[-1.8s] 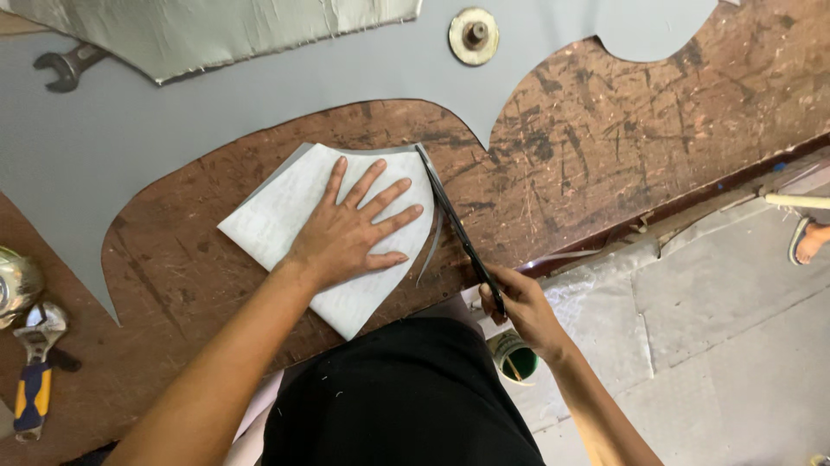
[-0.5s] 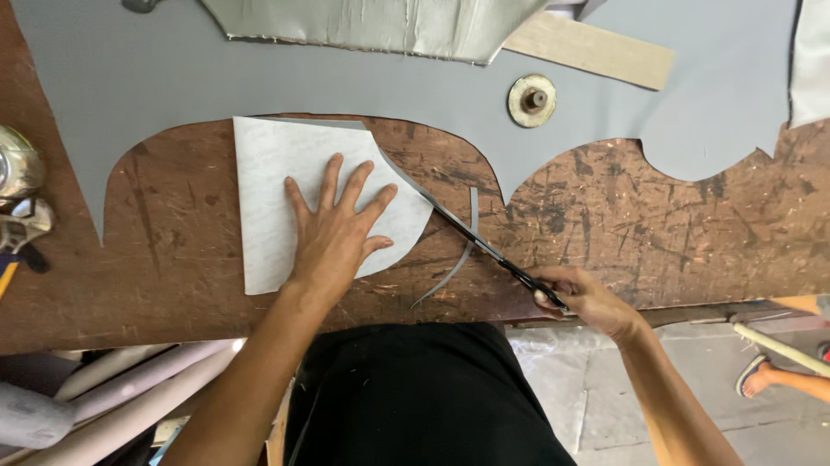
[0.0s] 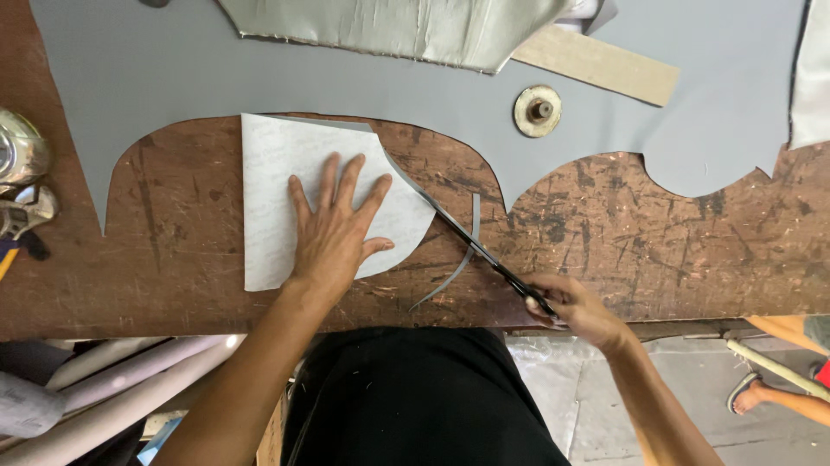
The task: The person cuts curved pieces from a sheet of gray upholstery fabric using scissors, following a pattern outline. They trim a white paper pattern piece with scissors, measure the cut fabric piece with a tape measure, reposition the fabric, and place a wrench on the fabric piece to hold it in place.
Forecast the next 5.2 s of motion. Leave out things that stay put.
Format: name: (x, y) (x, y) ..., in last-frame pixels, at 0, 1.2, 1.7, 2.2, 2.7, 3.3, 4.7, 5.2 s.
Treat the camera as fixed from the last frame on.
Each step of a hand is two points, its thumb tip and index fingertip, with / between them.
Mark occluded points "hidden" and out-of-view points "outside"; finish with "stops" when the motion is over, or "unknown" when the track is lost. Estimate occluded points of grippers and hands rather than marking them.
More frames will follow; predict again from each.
white-backed fabric pattern piece: (322, 198) (322, 196) (323, 196) (324, 196) (325, 196) (327, 197) (290, 221) (284, 225)
black tailor scissors: (495, 265) (478, 251) (461, 252) (449, 253) (440, 256) (435, 245) (550, 210) (538, 228)
left hand: (393, 249)/(390, 179) (396, 248)/(372, 160) (398, 250)/(374, 162) (399, 250)/(373, 164) (399, 251)/(367, 158) (401, 252)/(369, 161) (395, 290)/(365, 249) (361, 281)/(365, 273)
right hand: (525, 301)/(511, 290) (508, 289)/(497, 276) (486, 293)/(477, 280) (468, 292)/(461, 273) (452, 285)/(444, 269) (448, 277)/(441, 261) (540, 269)/(553, 246) (416, 251)/(420, 225)

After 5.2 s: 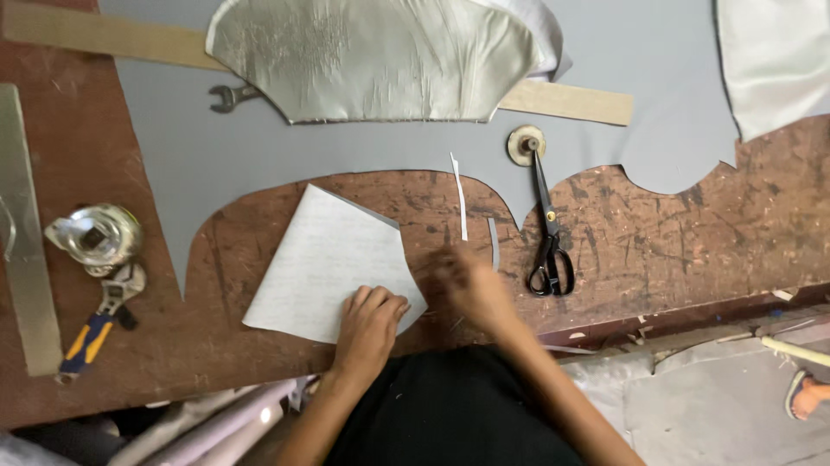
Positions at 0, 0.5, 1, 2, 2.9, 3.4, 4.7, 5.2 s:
white-backed fabric pattern piece: (332, 269) (333, 266) (319, 268) (315, 268) (360, 207) (352, 257) stops
left hand: (403, 308)/(405, 301) (396, 308)/(400, 301) (363, 288)/(361, 297) (367, 310)/(362, 308) (136, 208)/(146, 194) (182, 282)/(192, 258) (187, 282)/(163, 253) (315, 358)/(304, 343)
right hand: (446, 275)/(446, 253) (427, 277)/(423, 270) (414, 276)/(413, 274) (383, 285)/(384, 289) (553, 265)/(544, 253) (500, 307)/(504, 299) (571, 262)/(584, 254) (534, 221)/(556, 215)

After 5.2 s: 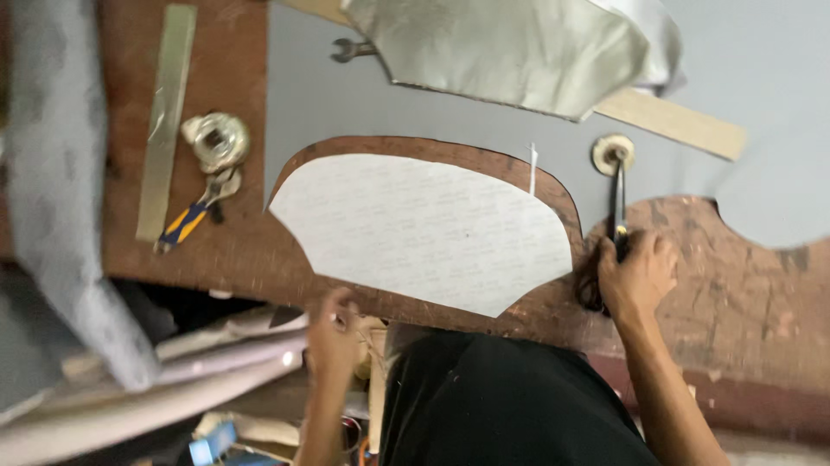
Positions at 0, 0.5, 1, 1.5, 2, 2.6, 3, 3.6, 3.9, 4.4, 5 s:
black tailor scissors: (619, 233) (653, 232) (654, 241) (653, 230) (652, 231) (651, 226) (658, 225) (664, 230) (661, 238) (647, 229) (659, 244)
chrome tape measure: (218, 138) (218, 138) (218, 138) (218, 138) (218, 138) (218, 138) (218, 138) (218, 138) (218, 138) (224, 138) (206, 195)
adjustable wrench with blue and yellow handle: (198, 210) (198, 210) (198, 210) (198, 210) (198, 210) (198, 210) (198, 210) (198, 210) (198, 210) (198, 210) (251, 194)
left hand: (354, 308)/(348, 293) (429, 357)/(420, 343) (441, 346)/(432, 331) (463, 358)/(453, 348) (445, 327)/(438, 314) (367, 281)/(315, 267) (326, 229)/(276, 206) (328, 233)/(276, 215) (323, 238)/(275, 220) (260, 166)/(204, 117) (204, 204)/(175, 188)
right hand: (602, 242)/(629, 242) (648, 236)/(669, 222) (645, 285)/(662, 260) (634, 283)/(657, 266) (635, 282)/(660, 264) (635, 281)/(663, 263) (643, 284)/(670, 267) (647, 285)/(681, 262) (651, 289)/(678, 264) (613, 283)/(628, 260) (565, 290)/(565, 276)

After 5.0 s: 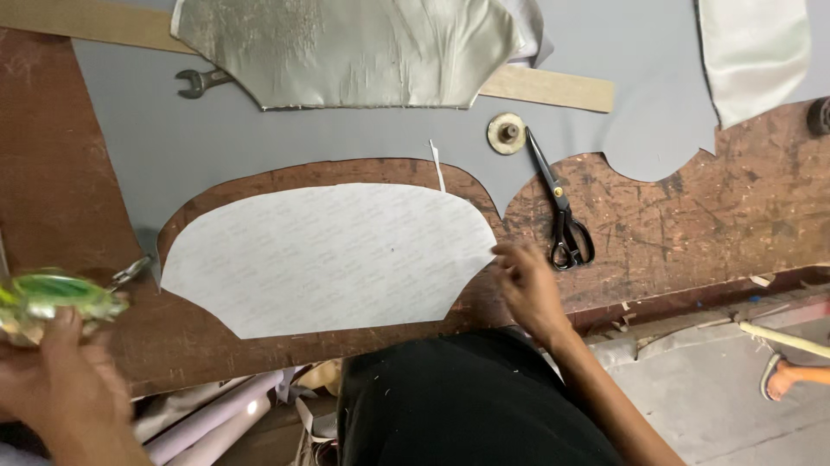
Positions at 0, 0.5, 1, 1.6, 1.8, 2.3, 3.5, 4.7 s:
chrome tape measure: (58, 304) (400, 385) (435, 396) (443, 369) (444, 366) (442, 364) (430, 360) (444, 347)
adjustable wrench with blue and yellow handle: (127, 274) (121, 312) stops
left hand: (62, 312)/(14, 304) (417, 405)/(395, 325) (452, 405)/(439, 344) (449, 380)/(434, 334) (453, 373)/(431, 331) (452, 370)/(430, 330) (441, 366)/(430, 330) (455, 348)/(440, 310)
right hand: (494, 268)/(490, 254) (416, 367)/(412, 362) (441, 380)/(443, 377) (485, 241)/(482, 231) (487, 235)/(487, 223) (496, 233)/(492, 227) (501, 231)/(498, 221) (475, 216)/(473, 207)

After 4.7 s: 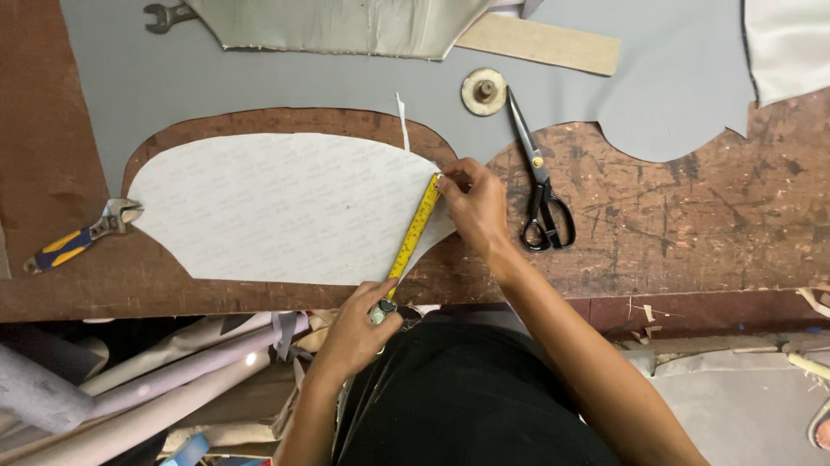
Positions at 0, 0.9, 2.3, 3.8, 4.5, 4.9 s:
chrome tape measure: (381, 312) (373, 334) (358, 325) (350, 324) stops
left hand: (399, 316)/(396, 277) (391, 338)/(380, 297) (382, 322)/(366, 285) (369, 324)/(356, 299) (369, 314)/(354, 290) (372, 317)/(357, 295)
right hand: (444, 182)/(445, 172) (421, 158)/(424, 150) (397, 139)/(399, 132) (408, 132)/(409, 132) stops

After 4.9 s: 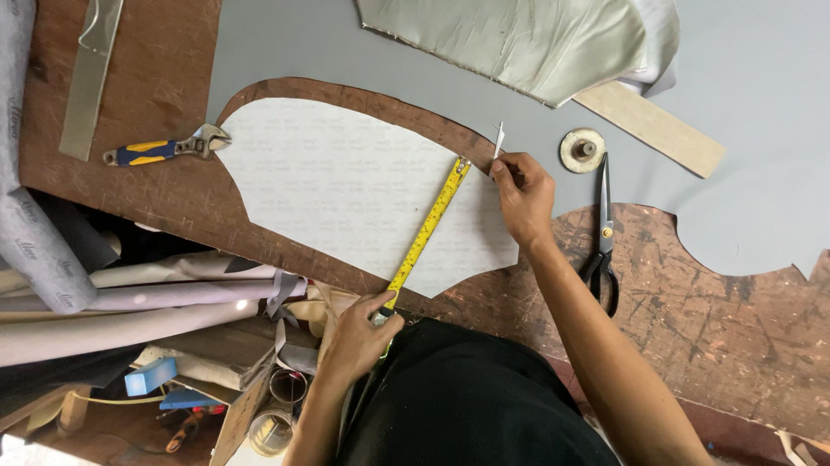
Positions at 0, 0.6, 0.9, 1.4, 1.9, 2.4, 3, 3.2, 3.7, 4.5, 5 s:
black tailor scissors: (606, 239) (606, 239) (606, 239) (606, 239) (606, 239) (606, 239) (612, 244) (614, 244) (642, 356) (519, 324) (516, 324)
chrome tape measure: (381, 317) (346, 300) (250, 279) (242, 272) (238, 271) (220, 225) (168, 77) (162, 92) (162, 92) hidden hidden
left hand: (400, 323)/(388, 295) (366, 306)/(364, 271) (276, 278)/(276, 247) (268, 273)/(275, 246) (271, 275)/(276, 243) (265, 230)/(213, 183) (203, 93)/(173, 47) (212, 110)/(163, 64) (398, 317)/(383, 299) (411, 312)/(407, 297) (431, 299)/(433, 292)
right hand: (497, 164)/(496, 166) (499, 160)/(500, 160) (501, 158)/(504, 158) (501, 156)/(502, 157) (502, 155)/(504, 158) (528, 186)/(528, 186) (593, 290)/(626, 273) (589, 302)/(621, 291) (665, 388)/(644, 382) (566, 351)/(543, 337) (552, 351)/(536, 344)

